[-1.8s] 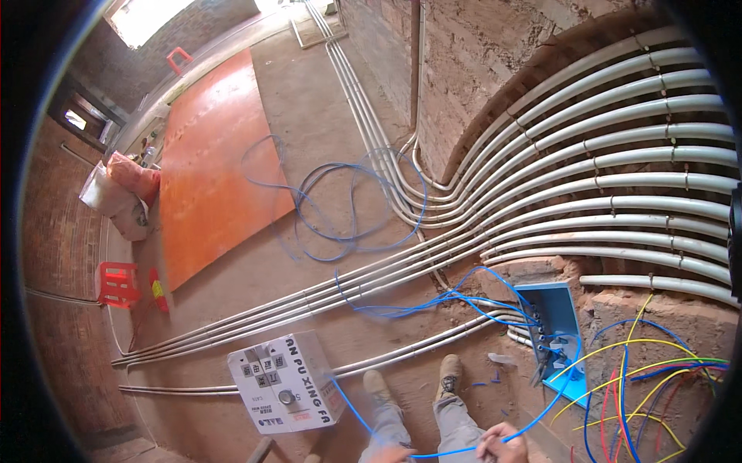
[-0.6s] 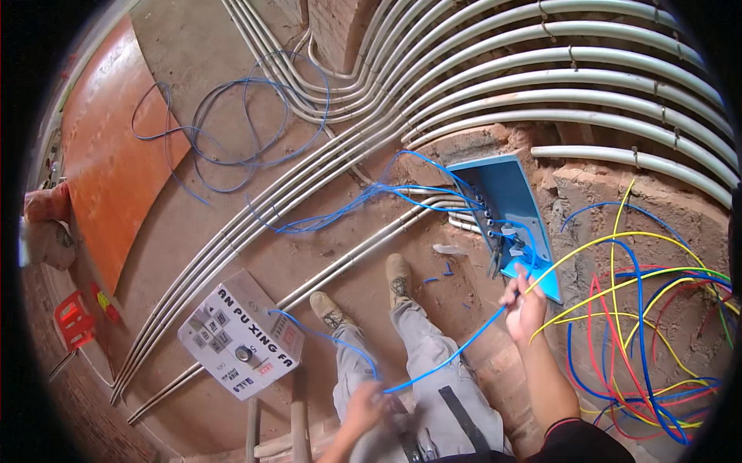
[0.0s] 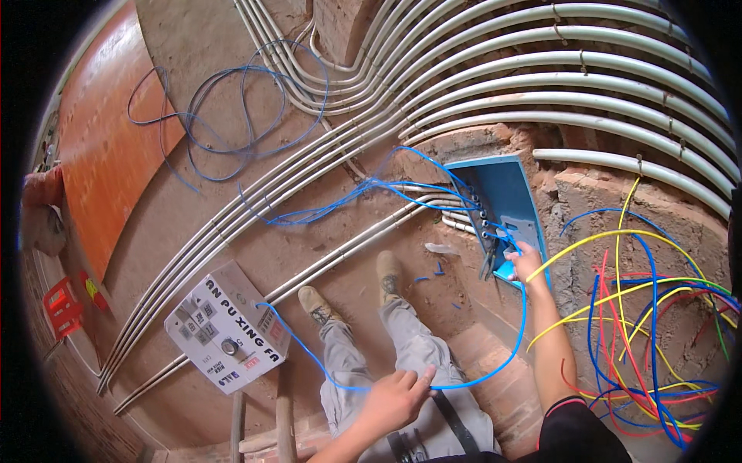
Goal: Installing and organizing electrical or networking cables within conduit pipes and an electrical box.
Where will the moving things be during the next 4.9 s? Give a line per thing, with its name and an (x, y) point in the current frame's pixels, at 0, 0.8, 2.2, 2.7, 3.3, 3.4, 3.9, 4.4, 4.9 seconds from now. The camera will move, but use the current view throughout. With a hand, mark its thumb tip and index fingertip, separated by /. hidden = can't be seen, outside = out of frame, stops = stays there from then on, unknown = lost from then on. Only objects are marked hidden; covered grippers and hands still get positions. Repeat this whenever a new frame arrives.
blue network cable bundle: (475, 381) (453, 333) (386, 289) (353, 385) (328, 390) (332, 387) (351, 380) (366, 341) (389, 355)
left hand: (421, 393)/(432, 368) (418, 362)/(417, 347) (344, 353)/(331, 329) (350, 412)/(339, 403) (275, 351)/(281, 347) (278, 345)/(286, 341) (276, 324)/(276, 328) (266, 332)/(272, 334) (269, 323)/(274, 323)
right hand: (508, 258)/(512, 242) (489, 257)/(488, 245) (421, 283)/(417, 277) (366, 388)/(360, 383) (333, 402)/(314, 389) (336, 399)/(317, 387) (367, 386)/(347, 373) (501, 287)/(494, 283) (494, 332)/(491, 327)

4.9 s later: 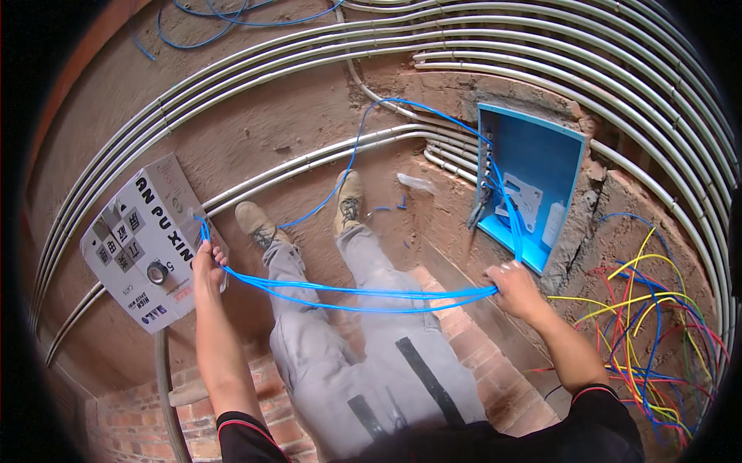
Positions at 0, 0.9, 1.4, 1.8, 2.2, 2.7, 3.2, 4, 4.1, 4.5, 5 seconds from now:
gray-handled cutting pliers: (478, 212) (475, 211) (511, 287) (258, 212) (237, 232) (233, 234) (234, 215) (158, 235) (157, 252) (152, 237) (152, 237)
blue network cable bundle: (371, 296) (345, 309) (353, 288) (292, 287) (267, 290) (266, 287) (281, 260) (272, 243) (271, 246) (266, 245) (254, 244)
left hand: (206, 240)/(212, 240) (207, 241)/(215, 240) (213, 253)/(220, 251) (216, 255)/(224, 253) (218, 258)/(225, 254) (218, 257)/(226, 253) (232, 240)/(231, 235) (217, 213)/(210, 213) (217, 215)/(210, 216) (238, 213)/(228, 208) (213, 216)/(190, 214)
right hand: (493, 287)/(491, 281) (466, 213)/(490, 208) (521, 266)/(520, 266) (273, 216)/(264, 208) (249, 228)/(242, 228) (251, 238)/(234, 233) (245, 218)/(240, 211) (176, 238)/(161, 230) (166, 250)/(152, 245) (215, 207)/(215, 205) (205, 203)/(196, 211)

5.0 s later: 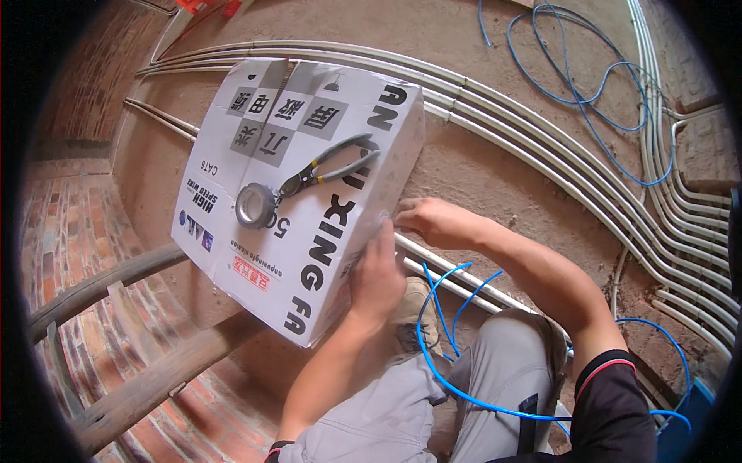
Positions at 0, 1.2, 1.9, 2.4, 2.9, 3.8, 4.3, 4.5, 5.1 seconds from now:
left hand: (400, 257)/(383, 219) (406, 267)/(383, 221) (370, 255)/(380, 219) (381, 286)/(380, 258) (404, 274)/(383, 230) (410, 278)/(386, 227) (405, 271)/(386, 228) (402, 273)/(386, 229) (389, 278)/(381, 227)
right hand: (411, 233)/(391, 226) (391, 210)/(394, 209) (373, 251)/(373, 243) (377, 239)/(375, 237) (401, 220)/(401, 215) (384, 219)/(383, 217) (389, 229)/(384, 220) (389, 229)/(385, 222) (384, 236)/(383, 237)

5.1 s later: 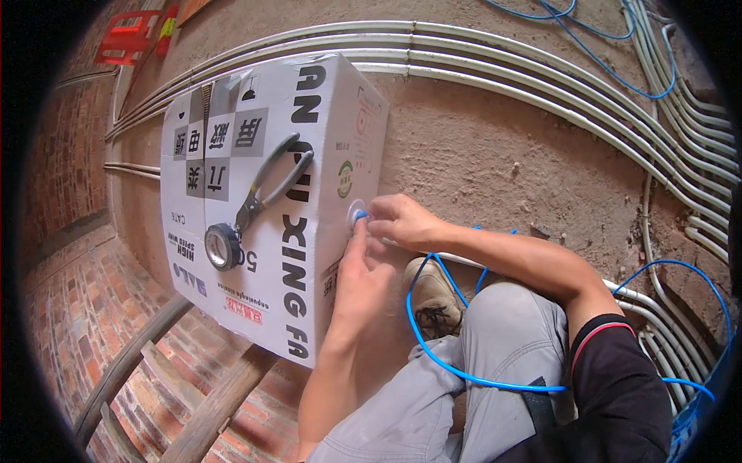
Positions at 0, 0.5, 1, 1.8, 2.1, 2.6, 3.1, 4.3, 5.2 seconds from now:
gray-handled cutting pliers: (267, 185) (267, 185) (267, 185) (267, 185) (267, 185) (267, 185) (267, 185) (271, 194) (360, 38)
roll of tape: (224, 247) (224, 247) (224, 247) (224, 247) (224, 247) (224, 247) (224, 247) (293, 371) (348, 391)
blue network cable bundle: (441, 363) (441, 363) (441, 363) (441, 363) (441, 363) (441, 363) (508, 364) (317, 414) (317, 414)
left hand: (386, 272)/(364, 218) (380, 268)/(357, 221) (393, 286)/(363, 247) (369, 293)/(342, 261) (349, 301)/(323, 273) (302, 297)/(274, 280) (305, 284)/(272, 267) (280, 358)/(289, 342) (337, 374)/(341, 361)
right hand: (371, 227)/(371, 226) (363, 218)/(361, 228) (366, 210)/(364, 223) (361, 207)/(363, 219) (364, 200)/(367, 222) (371, 246)/(383, 246) (527, 413)/(530, 392) (291, 200)/(285, 184) (354, 54)/(362, 56)

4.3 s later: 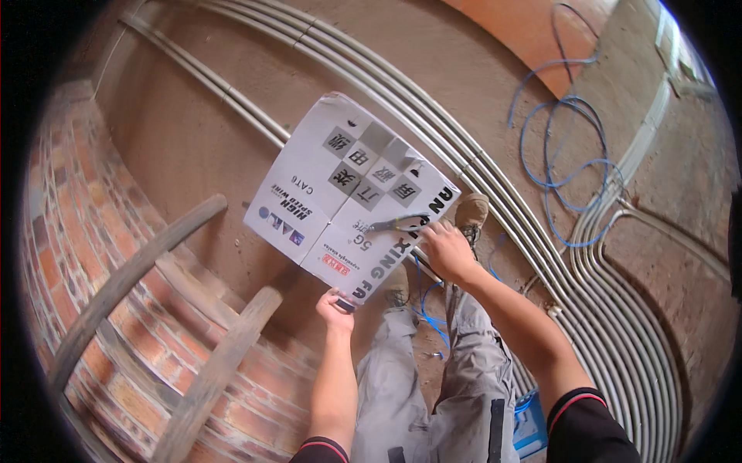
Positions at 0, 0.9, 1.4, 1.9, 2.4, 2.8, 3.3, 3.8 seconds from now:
white cardboard cable box: (348, 199) (359, 202) (381, 217) (388, 214) (391, 144) (377, 46) outside (89, 63)
gray-handled cutting pliers: (400, 225) (468, 171) (421, 138) (454, 93) (425, 7) outside hidden hidden
roll of tape: (344, 304) (369, 320) (367, 340) hidden hidden hidden hidden hidden
left hand: (338, 295)/(340, 287) (362, 310)/(364, 304) (358, 322)/(349, 316) (386, 322)/(381, 320) (389, 235)/(384, 224) (381, 49)/(358, 50) unknown
right hand: (427, 247)/(425, 238) (464, 187)/(464, 186) (463, 156)/(467, 142) (475, 120)/(474, 104) (425, 2)/(431, 8) outside unknown

